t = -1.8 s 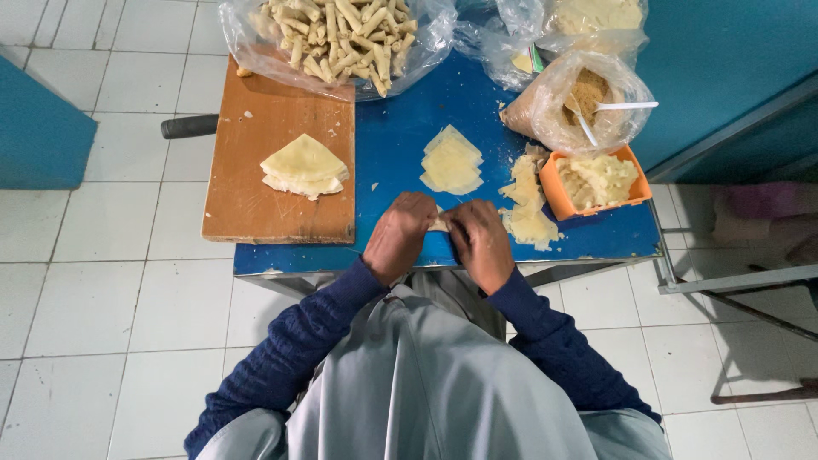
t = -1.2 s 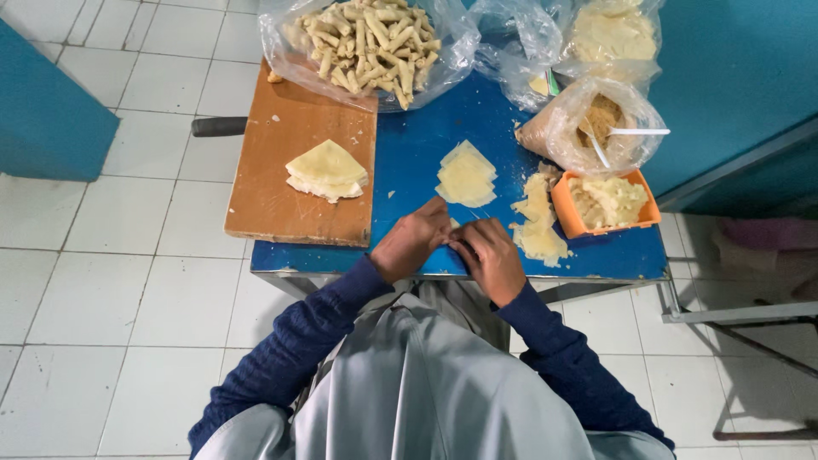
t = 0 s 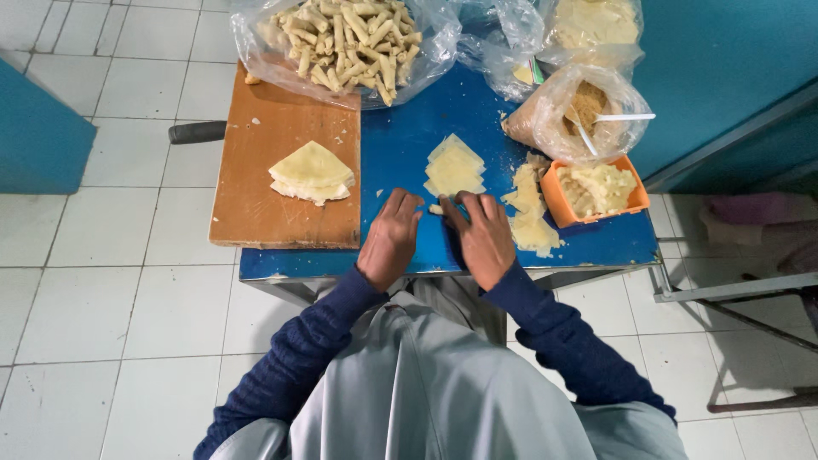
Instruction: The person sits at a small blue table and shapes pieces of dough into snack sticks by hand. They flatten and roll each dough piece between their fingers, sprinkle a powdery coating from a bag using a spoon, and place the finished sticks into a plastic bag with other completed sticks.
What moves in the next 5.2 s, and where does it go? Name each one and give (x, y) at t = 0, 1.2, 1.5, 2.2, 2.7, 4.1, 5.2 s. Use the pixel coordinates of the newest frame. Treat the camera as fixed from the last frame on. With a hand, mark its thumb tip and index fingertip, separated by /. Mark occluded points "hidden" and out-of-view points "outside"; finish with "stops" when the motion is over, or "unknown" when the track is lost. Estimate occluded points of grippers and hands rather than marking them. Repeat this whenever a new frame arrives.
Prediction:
thin stack of dough wrappers: (455, 167) (455, 167) (455, 167) (463, 169) (486, 177) (435, 202) (435, 202)
white plastic spoon: (584, 135) (583, 131) (581, 134) (577, 134) (590, 144) (452, 235) (566, 132)
left hand: (417, 214)/(420, 204) (430, 189)/(420, 174) (436, 172)/(419, 154) (440, 160)/(444, 143) (472, 152)/(462, 151) (416, 234)/(413, 203) (423, 249)/(424, 215)
right hand: (456, 221)/(441, 195) (584, 140)/(591, 129) (593, 142)/(597, 135) (591, 138)/(591, 134) (612, 169)/(609, 160) (490, 247)/(476, 235) (505, 208)/(501, 199)

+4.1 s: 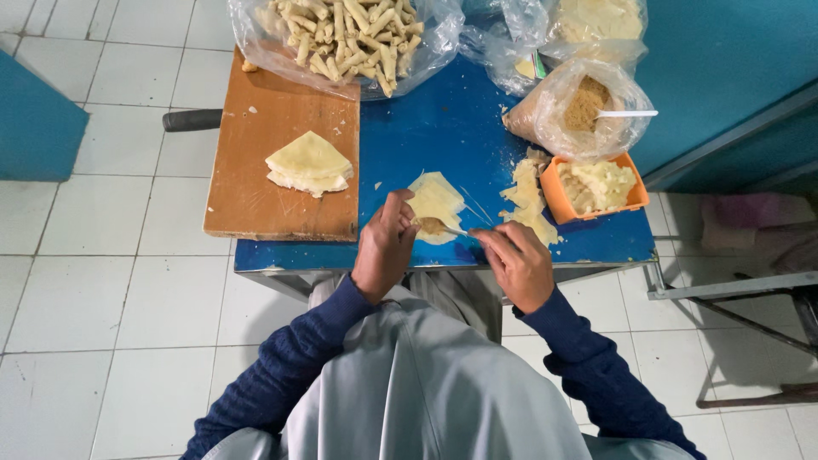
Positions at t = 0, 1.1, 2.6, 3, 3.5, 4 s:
white plastic spoon: (450, 230) (568, 128) stops
left hand: (413, 228)/(412, 197) (420, 243)/(422, 209) (425, 248)/(425, 227) (416, 221)/(421, 218) (423, 234)/(424, 225) (426, 232)/(424, 224)
right hand: (488, 242)/(474, 230) (503, 204)/(500, 194) (447, 230)/(448, 223) (441, 221)/(439, 214) stops

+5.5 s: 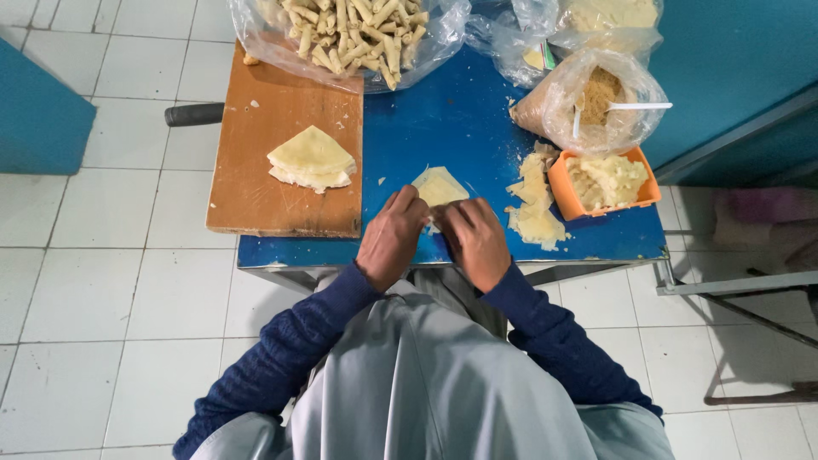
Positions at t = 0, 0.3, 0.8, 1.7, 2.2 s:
filled dough wrapper: (433, 218) (429, 216) (428, 196) hidden hidden
white plastic spoon: (576, 121) (576, 121) (576, 121) (612, 113) (577, 115)
left hand: (426, 219)/(423, 214) (419, 230)/(423, 211) (428, 249)/(433, 224) (417, 244)/(425, 229) (410, 229)/(405, 210)
right hand: (447, 225)/(439, 210) (450, 227)/(435, 201) (445, 202)/(427, 170) (621, 110)/(621, 107) (575, 124)/(582, 110)

